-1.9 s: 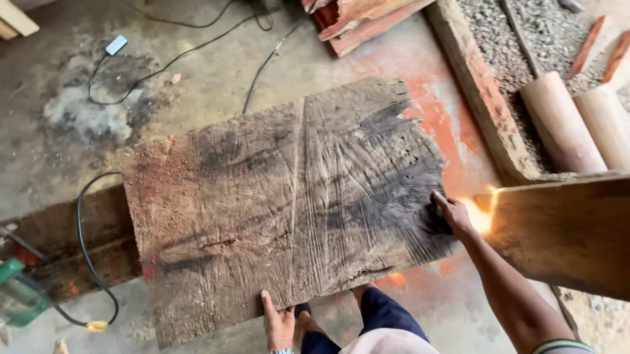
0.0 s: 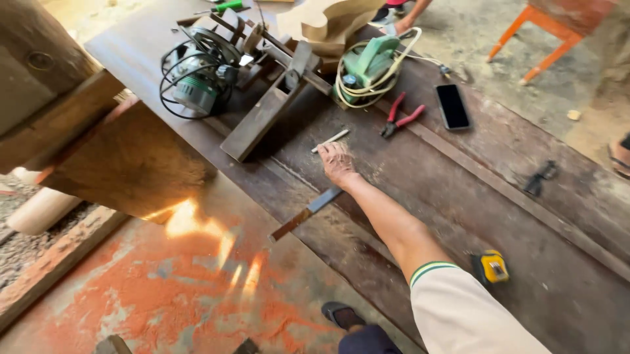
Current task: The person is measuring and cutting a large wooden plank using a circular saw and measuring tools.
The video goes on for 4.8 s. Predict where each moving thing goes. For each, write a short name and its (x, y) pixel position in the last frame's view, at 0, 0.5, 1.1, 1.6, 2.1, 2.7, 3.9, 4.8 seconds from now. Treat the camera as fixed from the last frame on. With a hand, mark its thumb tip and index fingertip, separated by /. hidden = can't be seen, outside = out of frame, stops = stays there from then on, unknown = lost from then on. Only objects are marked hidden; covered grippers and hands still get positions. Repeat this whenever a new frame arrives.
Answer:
yellow and black tape measure: (491, 267) (474, 278) (451, 292) outside outside outside outside outside
thin pale pencil: (331, 141) (420, 183) outside outside outside outside outside (135, 316)
right hand: (327, 157)/(322, 147) (385, 181)/(389, 178) (431, 317)/(446, 274) outside outside outside outside (117, 324)/(115, 325)

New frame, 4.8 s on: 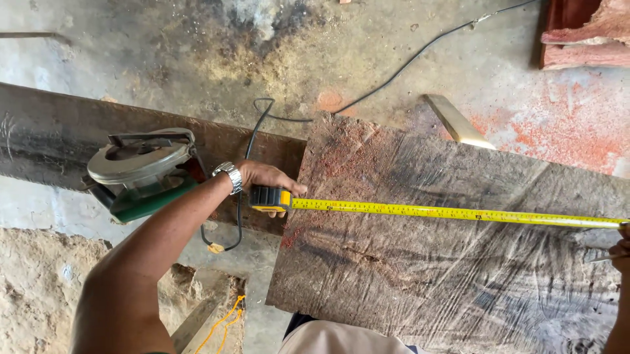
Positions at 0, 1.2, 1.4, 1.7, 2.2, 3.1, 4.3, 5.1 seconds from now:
yellow and black tape measure: (271, 199) (262, 139) (256, 138) (253, 135) (250, 135) (241, 137) outside outside
thin pale pencil: (605, 259) outside outside (626, 217) (616, 217) outside outside outside
left hand: (301, 192)/(296, 203) (286, 126)/(285, 119) (279, 125)/(279, 117) (277, 123)/(276, 116) (274, 124)/(274, 115) (265, 123)/(264, 116) outside outside
right hand: (612, 219)/(616, 222) outside outside (619, 206)/(620, 200) (609, 204)/(611, 198) outside outside outside

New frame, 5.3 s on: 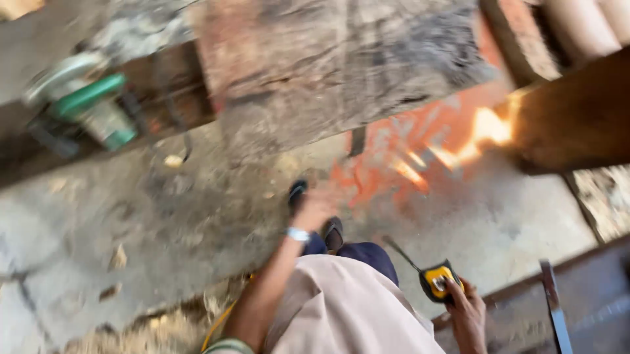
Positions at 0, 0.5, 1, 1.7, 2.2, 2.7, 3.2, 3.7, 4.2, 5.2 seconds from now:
yellow and black tape measure: (439, 281) outside hidden hidden hidden hidden hidden hidden hidden hidden
metal try square with black handle: (557, 320) (557, 320) (557, 320) (485, 213) (206, 129) (199, 130) (203, 128) (206, 130) (211, 128) (189, 223)
thin pale pencil: (520, 304) outside hidden hidden (307, 150) (290, 144) (291, 142) (291, 142) (292, 141) (297, 154)
left hand: (332, 204)/(337, 203) (241, 157)/(251, 152) (235, 150)/(245, 146) (250, 163)/(247, 165) (247, 166)/(254, 168) (256, 164)/(256, 166) (255, 161)/(251, 163) (256, 161)/(256, 163) (254, 162)/(257, 164) (232, 248)/(234, 244)
right hand: (455, 282)/(453, 275) outside (562, 271)/(562, 268) (454, 216)/(454, 199) (285, 175)/(278, 163) (273, 169)/(262, 155) (274, 168)/(264, 156) (273, 169)/(266, 158) (273, 170)/(267, 158) (290, 157)/(289, 153)

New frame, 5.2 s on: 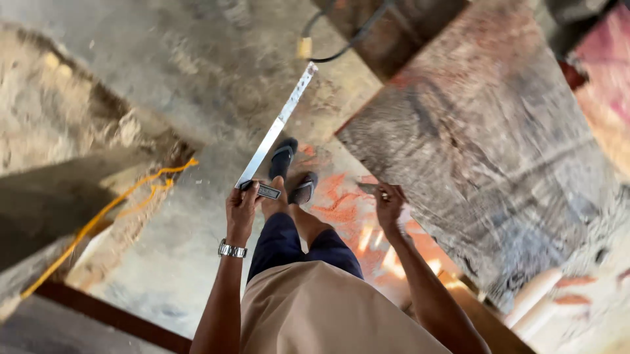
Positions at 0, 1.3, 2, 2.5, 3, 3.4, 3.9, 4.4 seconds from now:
yellow and black tape measure: hidden hidden hidden outside outside outside outside (451, 314)
metal try square with black handle: (270, 140) (239, 180) (385, 109) (414, 297) outside outside hidden hidden
thin pale pencil: (379, 194) (372, 162) (374, 263) (371, 284) (368, 305) (365, 324) (375, 344) (393, 282)
left hand: (256, 185)/(259, 181) (234, 212)/(238, 211) (341, 145)/(344, 142) (378, 273)/(375, 266) (354, 244)/(355, 237) (367, 331)/(366, 319) outside/(375, 343) (410, 277)/(393, 274)
right hand: (372, 187)/(376, 184) (344, 154)/(341, 142) (368, 264)/(371, 260) (381, 282)/(388, 281) outside outside outside (395, 283)/(393, 274)

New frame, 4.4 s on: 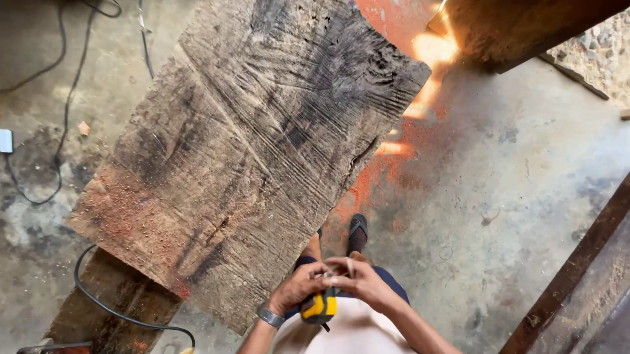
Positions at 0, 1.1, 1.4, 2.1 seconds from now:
yellow and black tape measure: (318, 306) outside stops
thin pale pencil: (340, 270) (390, 142) (401, 112) (396, 124)
left hand: (322, 273)/(328, 275) (226, 320)/(229, 319) (224, 319)/(228, 317) (218, 318)/(220, 315)
right hand: (338, 275)/(334, 265) (373, 116)/(375, 113) (378, 115)/(379, 110) (372, 120)/(374, 114)

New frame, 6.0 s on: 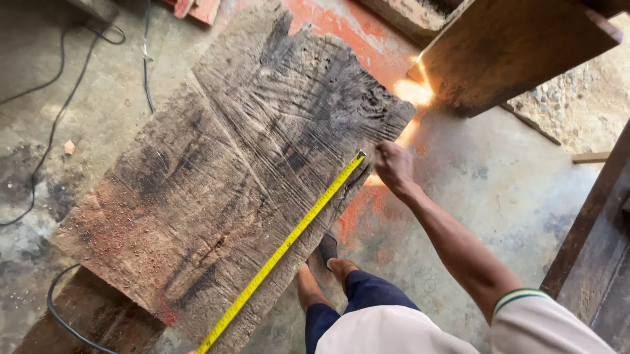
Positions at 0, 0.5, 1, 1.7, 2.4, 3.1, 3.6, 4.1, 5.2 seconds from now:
large weathered wooden plank: (236, 182) (236, 182) (236, 182) (236, 182) (236, 182) (236, 182) (235, 212) (189, 226) (99, 132)
yellow and black tape measure: hidden (292, 352) outside (383, 352) hidden hidden hidden hidden hidden
thin pale pencil: (377, 157) (452, 225) hidden hidden hidden hidden hidden hidden hidden
right hand: (378, 150)/(376, 147) (443, 215)/(435, 215) (408, 281)/(405, 284) (397, 352)/(394, 344) (511, 337)/(523, 339) (341, 157)/(336, 160) (359, 187)/(353, 185) (372, 110)/(347, 132) outside

